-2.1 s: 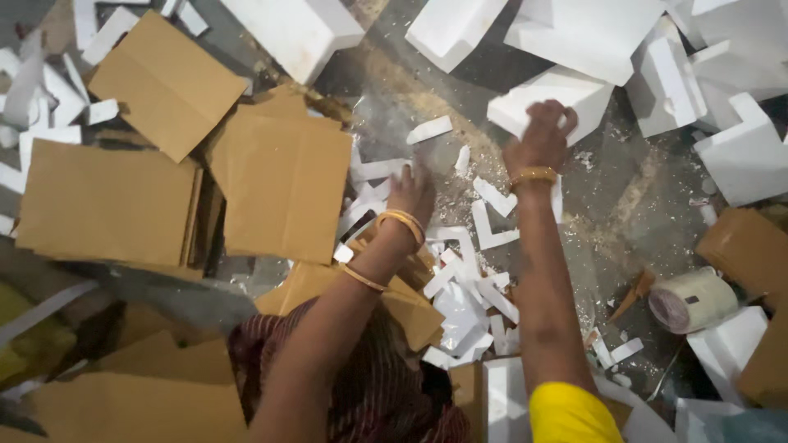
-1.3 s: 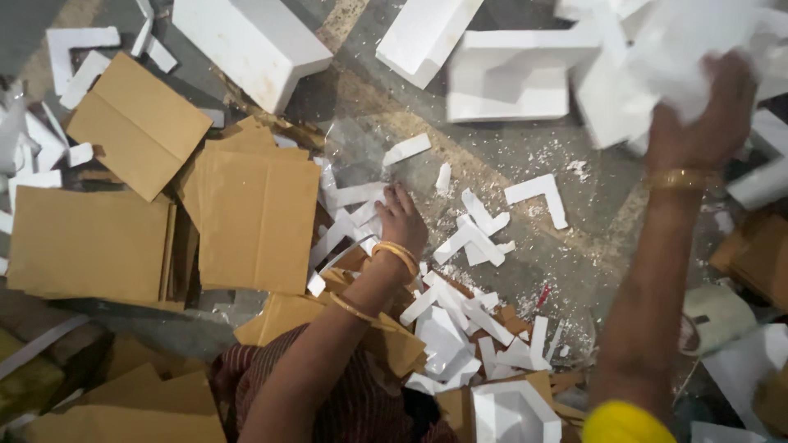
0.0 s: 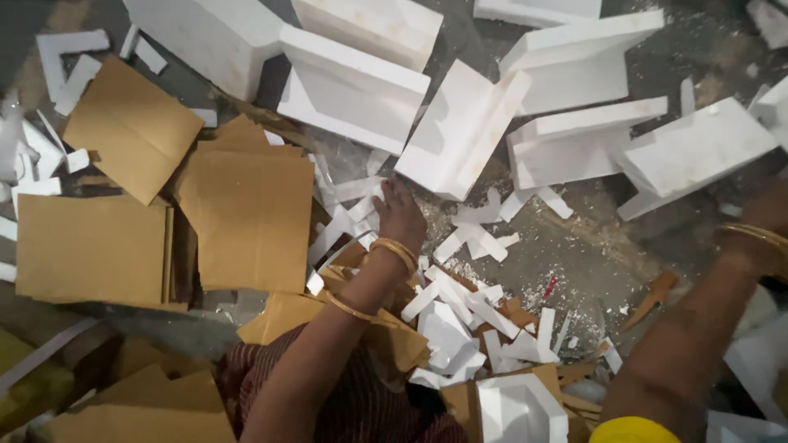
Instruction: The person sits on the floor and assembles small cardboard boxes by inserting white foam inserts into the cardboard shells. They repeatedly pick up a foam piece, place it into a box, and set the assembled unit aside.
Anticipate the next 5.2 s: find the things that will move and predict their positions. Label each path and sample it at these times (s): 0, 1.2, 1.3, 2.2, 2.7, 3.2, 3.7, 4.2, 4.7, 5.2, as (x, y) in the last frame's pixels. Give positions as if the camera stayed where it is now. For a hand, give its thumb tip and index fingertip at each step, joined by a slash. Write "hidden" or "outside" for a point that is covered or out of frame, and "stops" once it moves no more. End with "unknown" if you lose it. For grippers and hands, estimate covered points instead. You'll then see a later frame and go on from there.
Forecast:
white L-shaped foam piece: hidden hidden hidden hidden (529, 42) (718, 178) (632, 37) (239, 380) (267, 360) (227, 412)
white L-shaped foam piece: hidden (707, 78) (715, 71) (588, 263) stops
left hand: (408, 220)/(401, 198) (406, 218)/(390, 202) (404, 215)/(391, 203) (441, 232)/(426, 201) (417, 230)/(408, 213) (361, 286)/(348, 274) (136, 349)/(133, 337) (123, 420)/(134, 389) (210, 406)/(208, 394) (188, 419)/(181, 408)
right hand: (727, 164)/(762, 149) (726, 135)/(758, 117) (723, 134)/(751, 118) outside (571, 73)/(552, 44) (722, 210)/(766, 190) (606, 162)/(644, 136) (293, 337)/(284, 314) (313, 289)/(292, 270) (241, 314)/(226, 290)

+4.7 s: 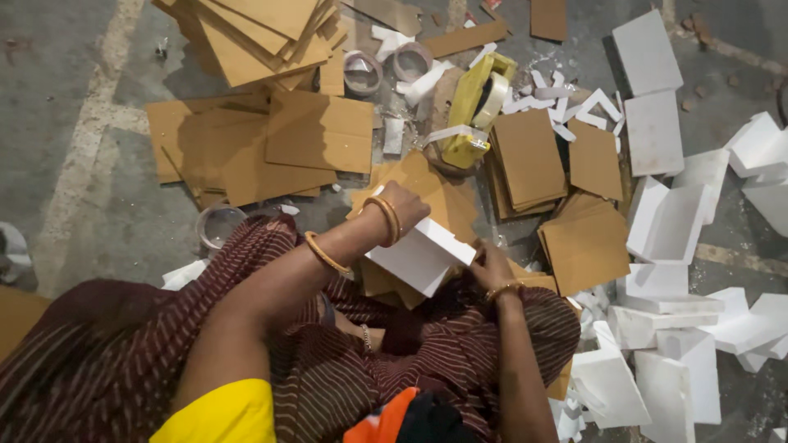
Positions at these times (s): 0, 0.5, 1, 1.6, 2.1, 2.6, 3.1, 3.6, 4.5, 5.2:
white L-shaped foam piece: (419, 250) (415, 237) (411, 249) (443, 223) (436, 215) (442, 222) (449, 219) (448, 219) (442, 218) (454, 208)
brown folded cardboard sheet: (431, 191) (431, 191) (426, 200) (463, 188) (459, 181) (463, 184) (470, 185) (467, 183) hidden hidden
brown folded cardboard sheet: (586, 246) (586, 246) (586, 246) (586, 246) (586, 246) (586, 246) (594, 247) (593, 248) (515, 247) (423, 243)
left hand: (404, 223)/(411, 218) (396, 211)/(405, 204) (386, 218)/(411, 195) (419, 198)/(437, 181) (408, 195)/(404, 163) (430, 205)/(432, 175) (438, 212)/(435, 190) (438, 210)/(435, 190) (429, 204)/(432, 187) (435, 212)/(436, 196)
right hand: (471, 259)/(483, 238) (467, 218)/(474, 202) (453, 233)/(457, 220) (469, 228)/(487, 201) (468, 222)/(484, 203) (471, 214)/(479, 193) (592, 267)/(616, 273) (586, 267)/(602, 279) (568, 279)/(557, 254) (467, 247)/(469, 224)

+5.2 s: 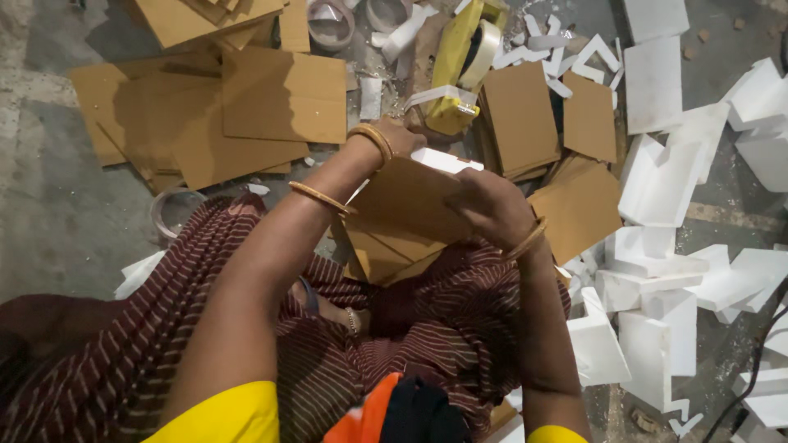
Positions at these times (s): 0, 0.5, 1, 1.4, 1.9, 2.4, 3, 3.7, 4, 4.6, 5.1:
white L-shaped foam piece: (437, 162) (441, 160) (442, 160) (444, 164) (438, 154) (438, 156) (422, 141) (418, 140) (418, 145) (420, 139) (422, 137)
brown folded cardboard sheet: (409, 203) (400, 200) (397, 199) (396, 200) (420, 191) (425, 190) (416, 177) (407, 179) (404, 180) (425, 174) (421, 175)
left hand: (417, 167)/(417, 149) (413, 173)/(416, 147) (415, 173)/(416, 147) (421, 161)/(433, 153) (406, 155)/(414, 144) (406, 151)/(412, 141) (384, 156)/(372, 115) (380, 150)/(370, 110) (373, 133)/(383, 121) (412, 140)/(416, 124) (413, 136)/(414, 126)
right hand: (455, 206)/(457, 180) (428, 202)/(433, 171) (421, 210)/(424, 168) (431, 197)/(430, 156) (461, 178)/(502, 146) (446, 177)/(463, 149) (436, 172)/(471, 144) (430, 164)/(459, 146) (427, 167)/(459, 146) (500, 115)/(494, 104) (464, 162)/(460, 165)

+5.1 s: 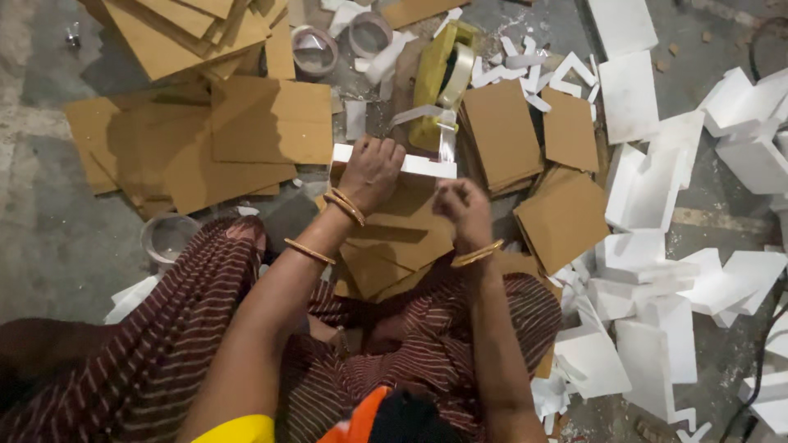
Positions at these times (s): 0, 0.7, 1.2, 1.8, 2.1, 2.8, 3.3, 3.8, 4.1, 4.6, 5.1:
white L-shaped foam piece: (404, 164) (404, 168) (404, 169) (406, 181) (410, 184) (425, 184) (459, 178) (461, 173) (445, 169) (439, 189) (436, 188)
brown folded cardboard sheet: (400, 201) (404, 205) (402, 205) (399, 216) (396, 219) (414, 219) (443, 212) (432, 211) (435, 206) (432, 225) (430, 230)
left hand: (395, 163)/(396, 154) (390, 170)/(396, 160) (393, 174)/(398, 160) (397, 179)/(404, 167) (388, 182)/(402, 164) (378, 179)/(382, 157) (412, 178)/(419, 155) (416, 178)/(414, 153) (404, 177)/(414, 148) (398, 183)/(409, 166) (396, 185)/(410, 171)
right hand: (446, 186)/(443, 189) (460, 181)/(462, 170) (440, 153)/(436, 153) (455, 169)/(460, 154) (438, 207)/(443, 182) (453, 114)/(450, 117) (418, 192)/(416, 187) (434, 189)/(435, 190) (438, 138)/(439, 139) (432, 167)/(431, 164) (441, 203)/(453, 173)

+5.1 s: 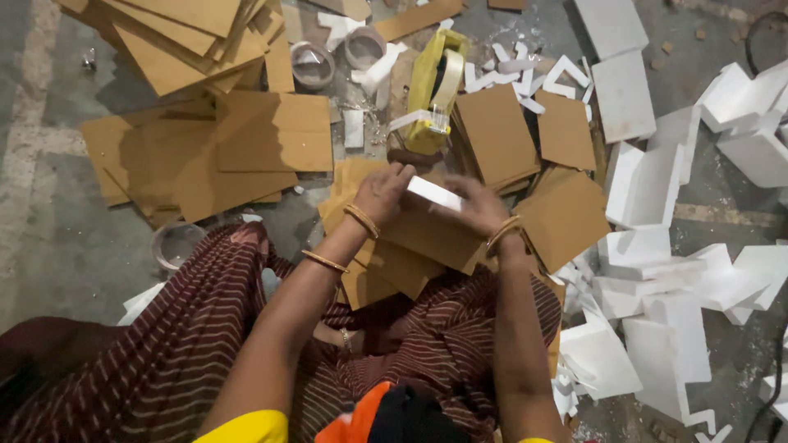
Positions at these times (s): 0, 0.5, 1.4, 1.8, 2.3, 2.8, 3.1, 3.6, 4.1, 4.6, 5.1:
white L-shaped foam piece: (435, 193) (481, 134) (401, 175) (404, 167) (404, 171) (408, 175) (411, 189) (419, 189) (433, 190) (450, 187) (456, 182)
brown folded cardboard sheet: (431, 234) (481, 176) (395, 210) (397, 204) (399, 207) (400, 211) (398, 225) (406, 223) (418, 223) (416, 215) (435, 214)
left hand: (397, 191)/(409, 177) (432, 192)/(424, 150) (392, 176)/(394, 167) (390, 176)/(394, 161) (393, 184)/(397, 166) (391, 186)/(400, 168) (400, 190)/(407, 176) (384, 182)/(397, 169) (376, 180)/(387, 165) (390, 172)/(408, 151) (414, 176)/(412, 163)
right hand: (441, 207)/(452, 178) (485, 201)/(498, 188) (449, 120)/(445, 124) (430, 205)/(429, 205) (457, 189)/(454, 174) (438, 159)/(434, 157) (438, 194)/(433, 190) (451, 215)/(452, 188) (461, 128)/(456, 124) (423, 189)/(423, 183) (417, 198)/(418, 191)

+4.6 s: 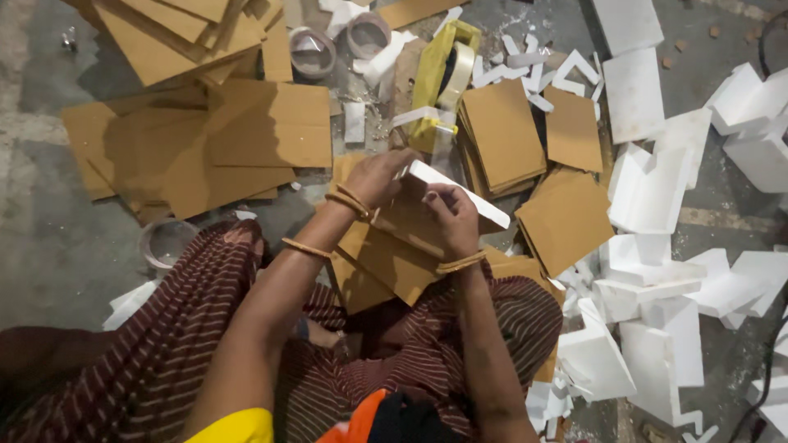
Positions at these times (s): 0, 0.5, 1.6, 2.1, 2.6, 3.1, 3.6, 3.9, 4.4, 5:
white L-shaped foam piece: (458, 193) (464, 187) (452, 192) (443, 197) (450, 206) (451, 207) (452, 198) (459, 198) (516, 172) (385, 51)
brown folded cardboard sheet: (422, 221) (441, 220) (438, 226) (434, 234) (429, 236) (432, 239) (428, 232) (438, 230) (513, 174) hidden
left hand: (397, 176)/(416, 156) (422, 181)/(419, 167) (402, 186)/(413, 173) (399, 194)/(411, 180) (412, 197)/(423, 161) (432, 190)/(434, 184) (438, 191)/(445, 181) (437, 183)/(445, 169) (405, 162)/(387, 132) (383, 218)/(393, 184)
right hand: (430, 195)/(430, 189) (423, 202)/(423, 195) (431, 166)/(428, 164) (459, 177)/(473, 162) (452, 227)/(458, 198) (452, 227)/(458, 197) (452, 218)/(458, 189) (465, 228)/(474, 189) (537, 206)/(550, 214) (475, 204)/(476, 195)

